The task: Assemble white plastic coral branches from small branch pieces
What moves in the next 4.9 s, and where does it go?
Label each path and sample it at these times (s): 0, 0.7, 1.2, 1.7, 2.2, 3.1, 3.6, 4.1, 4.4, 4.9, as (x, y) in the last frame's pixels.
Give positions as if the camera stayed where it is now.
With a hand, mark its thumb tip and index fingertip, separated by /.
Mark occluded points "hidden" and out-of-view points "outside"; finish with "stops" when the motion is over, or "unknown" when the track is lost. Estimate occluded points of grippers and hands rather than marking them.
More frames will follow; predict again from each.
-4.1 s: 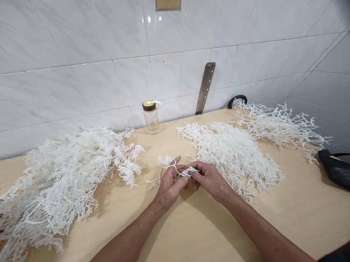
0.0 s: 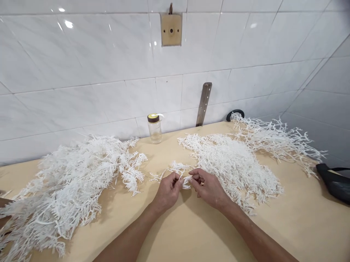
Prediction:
right hand: (191, 180)/(190, 176) (189, 179)/(188, 176) (189, 179)/(189, 176) (191, 177)/(191, 175) (192, 176)/(192, 175) (197, 173)/(196, 179) (196, 174)/(196, 180) (194, 165)/(193, 167) (188, 168)/(187, 170) (186, 174)/(184, 174)

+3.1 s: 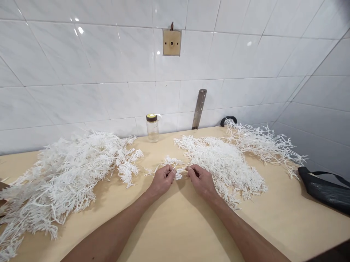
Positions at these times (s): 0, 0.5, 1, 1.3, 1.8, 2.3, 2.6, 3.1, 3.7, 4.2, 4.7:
right hand: (189, 167)/(188, 174) (187, 168)/(187, 175) (187, 161)/(185, 163) (181, 163)/(180, 165) (178, 168)/(177, 169) (179, 166)/(180, 171) (183, 166)/(182, 169) (182, 170)/(179, 171) (183, 172)/(181, 174) (188, 168)/(188, 171) (188, 164)/(186, 166)

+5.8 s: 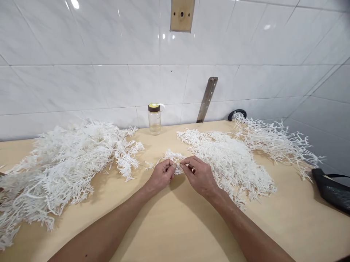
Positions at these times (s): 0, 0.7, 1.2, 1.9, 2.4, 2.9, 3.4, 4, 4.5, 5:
right hand: (184, 165)/(181, 165) (184, 168)/(182, 170) (185, 168)/(183, 170) (197, 160)/(196, 162) (188, 162)/(186, 163) (180, 168)/(180, 172) (194, 163)/(193, 167) (180, 169)/(178, 170) (180, 170)/(178, 173) (179, 171)/(179, 175)

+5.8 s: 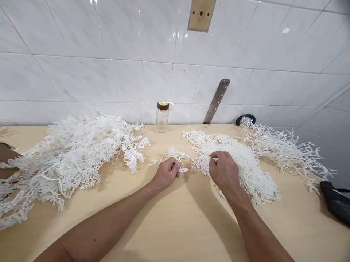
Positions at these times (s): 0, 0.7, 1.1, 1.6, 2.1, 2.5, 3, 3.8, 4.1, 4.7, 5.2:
white plastic coral branch: (176, 159) (177, 159) (177, 158) (175, 158) (176, 158) (176, 159) (176, 159) (181, 159) (182, 160) (187, 159) (188, 162)
left hand: (181, 163)/(178, 170) (182, 163)/(178, 171) (181, 164)/(177, 172) (180, 162)/(177, 169) (181, 162)/(178, 170) (181, 163)/(177, 170) (182, 162)/(182, 161) (184, 163)/(184, 157) (186, 166)/(186, 158) (189, 171)/(192, 163) (191, 171)/(192, 171)
right hand: (213, 159)/(210, 158) (185, 170)/(183, 170) (185, 171)/(182, 175) (204, 164)/(200, 164) (185, 172)/(183, 174) (183, 174)/(182, 179) (200, 169)/(199, 171) (192, 164)/(191, 161) (192, 163)/(190, 163) (194, 161)/(193, 163) (201, 164)/(198, 157)

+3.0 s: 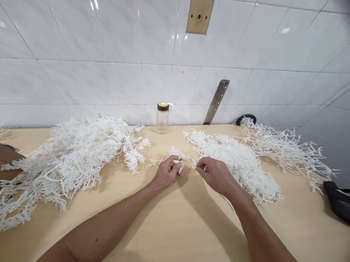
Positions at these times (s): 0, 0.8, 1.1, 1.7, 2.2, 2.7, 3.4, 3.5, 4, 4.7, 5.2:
white plastic coral branch: (176, 159) (182, 160) (182, 161) (188, 160) (188, 163) (185, 163) (185, 161) (185, 162) (189, 164) (181, 172) (174, 170)
left hand: (182, 163)/(182, 161) (184, 163)/(184, 158) (186, 167)/(187, 159) (189, 171)/(192, 164) (191, 171)/(192, 172) (185, 163)/(185, 169) (183, 162)/(182, 164) (182, 162)/(180, 163) (180, 162)/(186, 160) (187, 172)/(189, 166) (186, 165)/(187, 167)
right hand: (200, 169)/(199, 171) (192, 165)/(191, 161) (192, 164)/(191, 163) (194, 161)/(194, 164) (202, 164)/(198, 157) (198, 163)/(198, 157) (198, 160)/(197, 158) (198, 161)/(197, 158) (199, 160)/(197, 158) (198, 161)/(195, 161) (194, 163)/(191, 162)

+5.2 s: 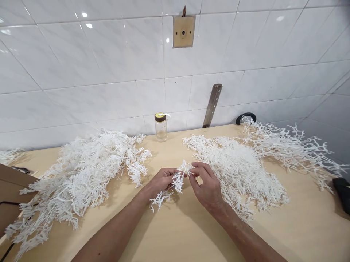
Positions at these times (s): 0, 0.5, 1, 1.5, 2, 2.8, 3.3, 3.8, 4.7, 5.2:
left hand: (185, 177)/(187, 178) (182, 178)/(178, 183) (182, 179)/(178, 184) (182, 180)/(177, 182) (184, 177)/(185, 178) (184, 179)/(183, 179) (185, 180)/(179, 179) (186, 179)/(182, 179) (183, 176)/(178, 180) (183, 174)/(177, 179)
right hand: (193, 174)/(190, 173) (189, 173)/(187, 172) (183, 180)/(183, 175) (186, 177)/(186, 176) (188, 171)/(187, 176) (188, 172)/(187, 176) (183, 176)/(184, 178) (185, 182)/(185, 180) (182, 185)/(187, 187) (184, 180)/(186, 186)

